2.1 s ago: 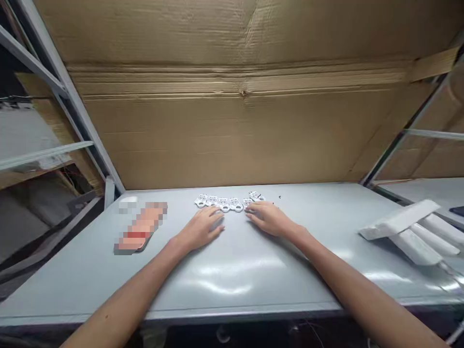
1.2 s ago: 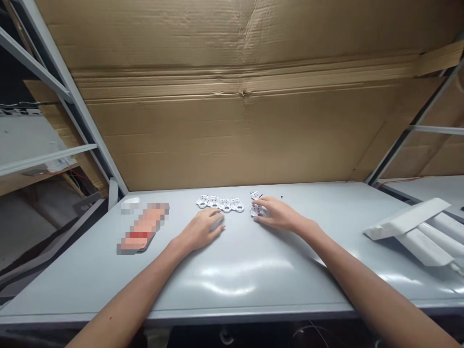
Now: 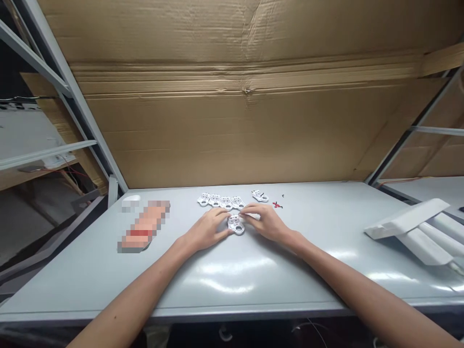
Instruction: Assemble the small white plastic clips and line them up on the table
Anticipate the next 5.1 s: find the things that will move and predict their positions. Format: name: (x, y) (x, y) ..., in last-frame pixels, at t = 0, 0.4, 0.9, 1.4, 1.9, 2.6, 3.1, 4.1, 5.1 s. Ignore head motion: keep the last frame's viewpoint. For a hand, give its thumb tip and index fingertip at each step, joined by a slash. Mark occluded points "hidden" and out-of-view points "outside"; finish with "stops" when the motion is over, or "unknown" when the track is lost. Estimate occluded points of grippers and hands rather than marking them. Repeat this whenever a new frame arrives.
small white plastic clip: (236, 224) (234, 224) (233, 224) (232, 222) (232, 221) (256, 205) (251, 201) stops
left hand: (234, 231)/(235, 219) (231, 230)/(233, 219) (231, 229)/(233, 219) (228, 228)/(229, 218) (229, 229)/(230, 214) (218, 219)/(215, 206) (218, 219)/(215, 206) (215, 216)/(214, 205) (217, 215)/(217, 211)
right hand: (242, 216)/(238, 219) (254, 198)/(251, 199) (258, 200)/(254, 193) (275, 201)/(270, 200) (239, 229)/(228, 215) (262, 212)/(254, 214) (248, 218)/(247, 208) (245, 215)/(242, 205) (262, 208)/(254, 196)

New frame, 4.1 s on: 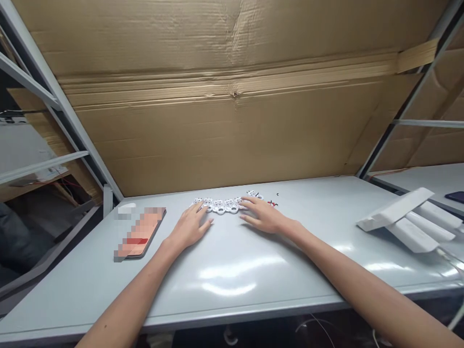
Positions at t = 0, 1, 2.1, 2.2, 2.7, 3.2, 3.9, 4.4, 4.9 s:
small white plastic clip: (254, 194) (256, 201) (232, 227) (231, 227) (228, 227) (228, 227) (228, 226) (228, 226) (233, 226)
left hand: (212, 219)/(210, 208) (213, 218)/(213, 214) (230, 232)/(232, 222) (231, 232)/(231, 222) (215, 216)/(209, 202) (196, 206)/(189, 200) (227, 232)/(228, 216) stops
right hand: (241, 216)/(238, 206) (258, 209)/(249, 197) (236, 227)/(231, 228) (236, 225)/(231, 229) (240, 209)/(234, 210) (255, 201)/(251, 195) (251, 198)/(246, 197) (274, 196)/(268, 193) (258, 201)/(252, 197)

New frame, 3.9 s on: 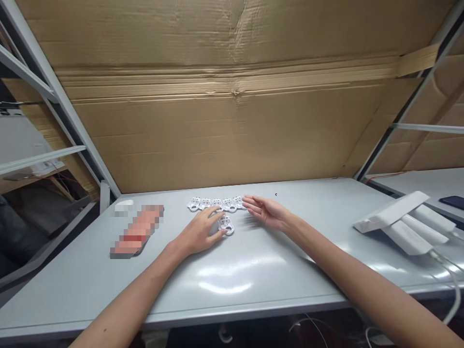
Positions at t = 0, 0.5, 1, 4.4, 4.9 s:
small white plastic clip: (226, 225) (226, 225) (231, 225) (250, 200) (250, 200)
left hand: (226, 231)/(227, 215) (226, 231)/(226, 215) (225, 232)/(226, 217) (210, 217)/(208, 209) (211, 217)/(209, 209)
right hand: (250, 197)/(245, 196) (273, 196)/(267, 193) (257, 200)/(251, 197) unknown

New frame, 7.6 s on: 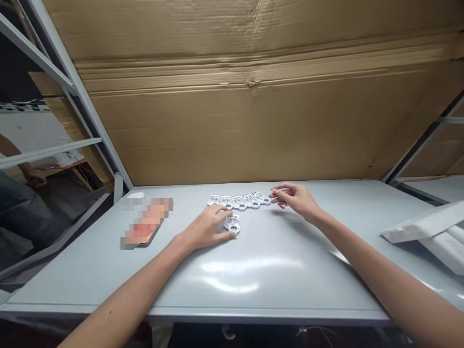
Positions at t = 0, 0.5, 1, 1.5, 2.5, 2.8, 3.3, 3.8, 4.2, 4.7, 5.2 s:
tiny red plastic lever: (273, 191) (255, 201) (257, 203) (255, 203) (255, 207) (253, 207) (255, 204) (246, 245) (245, 239) (255, 203) (254, 188)
right hand: (270, 190)/(271, 193) (256, 200)/(255, 201) (255, 202)/(259, 205) (255, 204)/(252, 202) (254, 208)/(256, 215) (257, 208)/(252, 209) (258, 204)/(255, 208) (250, 229)/(247, 227) (247, 241)/(249, 245) (255, 209)/(253, 208) (255, 190)/(250, 188)

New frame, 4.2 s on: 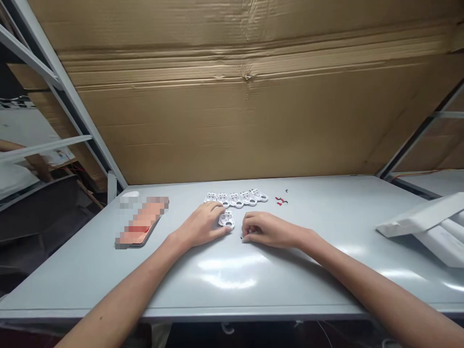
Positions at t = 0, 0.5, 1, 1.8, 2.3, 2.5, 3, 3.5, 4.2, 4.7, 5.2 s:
small white plastic clip: (227, 219) (227, 221) (228, 221) (230, 220) (229, 221) (230, 220) (232, 218) (232, 218) (230, 218) (227, 219) (191, 201)
tiny red plastic lever: (242, 237) (252, 200) (251, 185) (245, 191) (242, 198) (240, 202) (235, 212) hidden hidden hidden hidden
left hand: (232, 229)/(229, 217) (232, 228)/(229, 214) (234, 228)/(232, 216) (234, 228)/(233, 215) (232, 229)/(230, 212) (234, 227)/(231, 216) (231, 224)/(233, 215) (232, 224)/(231, 216) (230, 223)/(229, 216) (232, 228)/(231, 217) (188, 208)/(193, 199)
right hand: (244, 239)/(246, 243) (252, 207)/(250, 206) (252, 187)/(247, 185) (246, 196)/(242, 191) (243, 199)/(242, 198) (240, 203)/(238, 205) (236, 214)/(232, 217) (236, 214)/(233, 218) (240, 219)/(230, 220) (237, 223)/(226, 226) (268, 202)/(261, 202)

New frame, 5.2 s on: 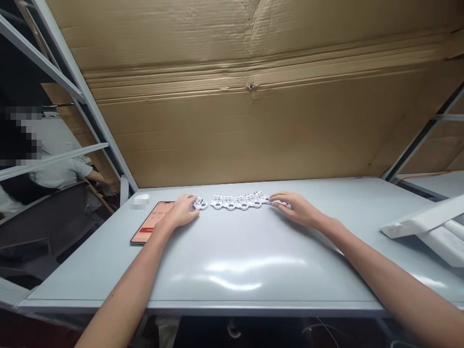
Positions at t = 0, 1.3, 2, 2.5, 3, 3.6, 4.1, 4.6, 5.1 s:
small white plastic clip: (217, 201) (219, 203) (233, 223) (237, 224) (240, 220) (239, 219) stops
tiny red plastic lever: hidden (282, 201) (274, 188) (260, 202) (261, 200) (242, 214) (241, 216) (240, 217) hidden
left hand: (197, 209)/(200, 201) (219, 211)/(222, 202) (238, 233)/(238, 216) (240, 236)/(240, 217) (242, 229)/(240, 214) stops
right hand: (273, 204)/(266, 204) (284, 200)/(280, 202) (271, 189)/(271, 190) (260, 202)/(256, 205) (262, 199)/(258, 202) (245, 216)/(241, 220) (243, 218)/(238, 221) (247, 221)/(239, 225) (248, 225)/(238, 226)

